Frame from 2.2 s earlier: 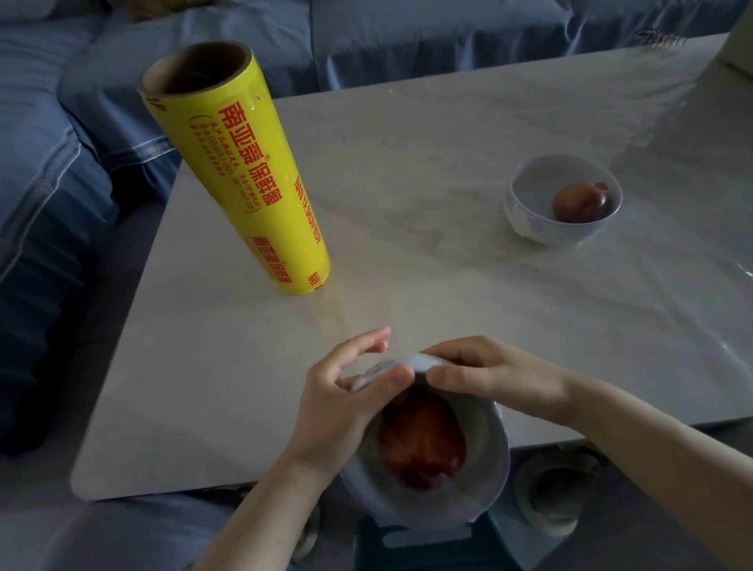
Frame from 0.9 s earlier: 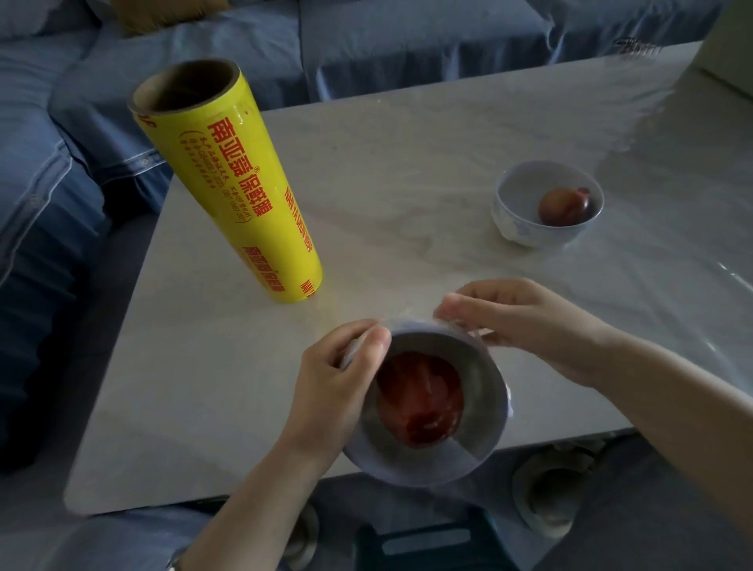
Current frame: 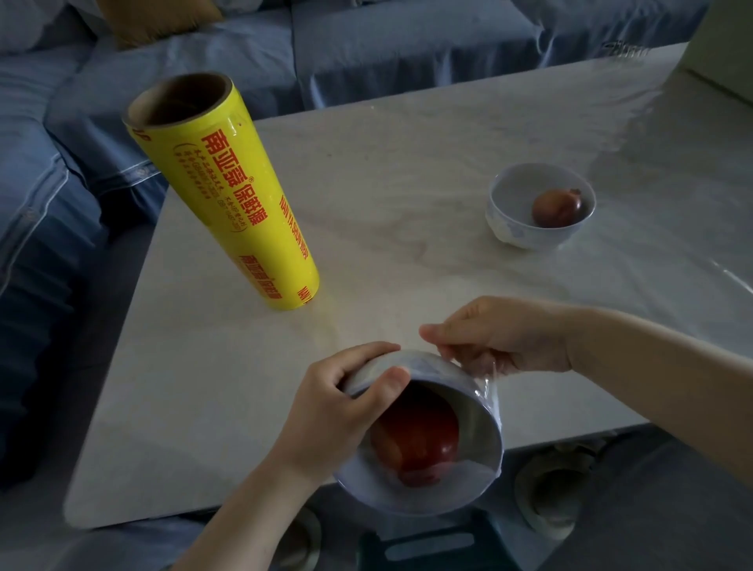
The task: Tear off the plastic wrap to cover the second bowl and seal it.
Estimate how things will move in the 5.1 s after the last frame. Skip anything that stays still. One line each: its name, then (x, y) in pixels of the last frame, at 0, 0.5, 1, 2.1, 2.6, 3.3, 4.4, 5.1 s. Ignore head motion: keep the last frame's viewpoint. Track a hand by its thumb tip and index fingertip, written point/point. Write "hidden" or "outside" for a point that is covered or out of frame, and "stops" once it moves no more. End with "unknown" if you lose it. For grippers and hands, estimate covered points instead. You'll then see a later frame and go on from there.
plastic-wrapped white bowl with a red nectarine: (419, 432) (430, 424) (422, 403) (410, 411) (397, 405) (414, 427) (415, 412) (407, 404)
left hand: (403, 372)/(410, 348) (418, 383)/(417, 337) (391, 335)/(405, 318) (410, 316)/(407, 336) (369, 325)/(383, 339) (419, 375)/(407, 336) (428, 374)/(410, 329) (410, 358)/(398, 328)
right hand: (408, 330)/(446, 359) (388, 328)/(419, 353) (429, 314)/(434, 318) (423, 360)/(415, 340) (398, 312)/(416, 335) (388, 329)/(427, 364) (401, 290)/(410, 313) (418, 306)/(406, 310)

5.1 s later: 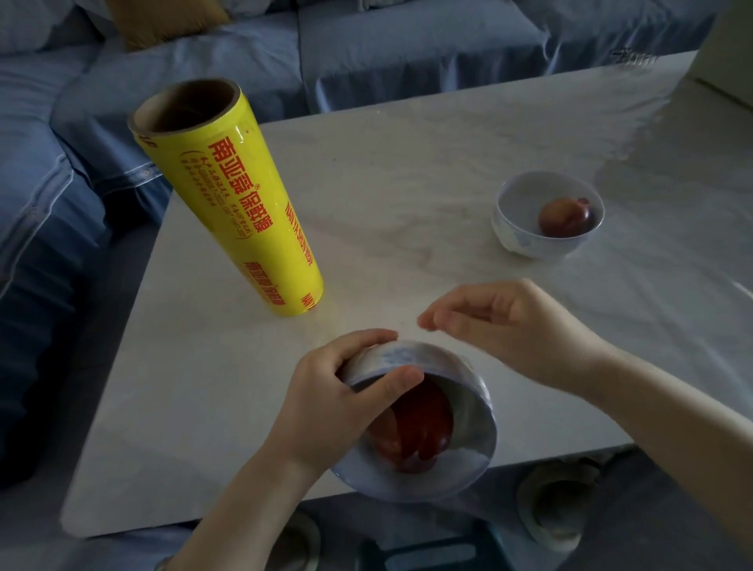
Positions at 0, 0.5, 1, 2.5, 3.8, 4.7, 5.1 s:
plastic-wrapped white bowl with a red nectarine: (414, 420) (408, 390) (419, 418) (443, 463) (418, 448) (445, 345) (445, 247)
left hand: (418, 373)/(405, 340) (356, 323)/(369, 323) (386, 340)/(402, 358) (443, 409)/(440, 377) (402, 390)/(402, 374) (401, 258)/(410, 302) (355, 330)/(365, 341)
right hand: (426, 319)/(413, 322) (467, 342)/(423, 336) (437, 346)/(425, 337) (401, 326)/(418, 347) (472, 338)/(408, 316) (490, 304)/(468, 331) (485, 239)/(470, 261)

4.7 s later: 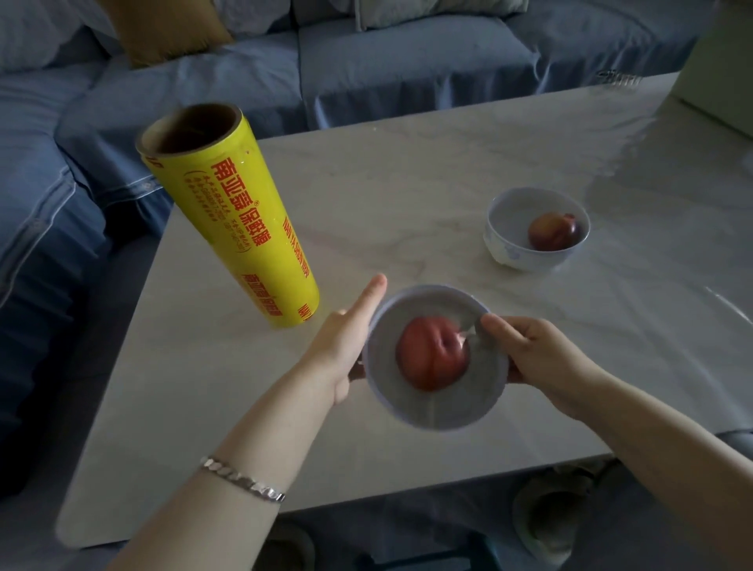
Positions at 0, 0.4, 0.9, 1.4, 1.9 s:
plastic-wrapped white bowl with a red nectarine: (435, 357) (437, 261) stops
left hand: (393, 272)/(402, 314) (349, 342)/(358, 352) (388, 334)/(365, 294) (417, 323)/(393, 252) (428, 286)/(400, 245)
right hand: (478, 317)/(457, 343) (475, 254)/(461, 275) (478, 261)/(468, 288) stops

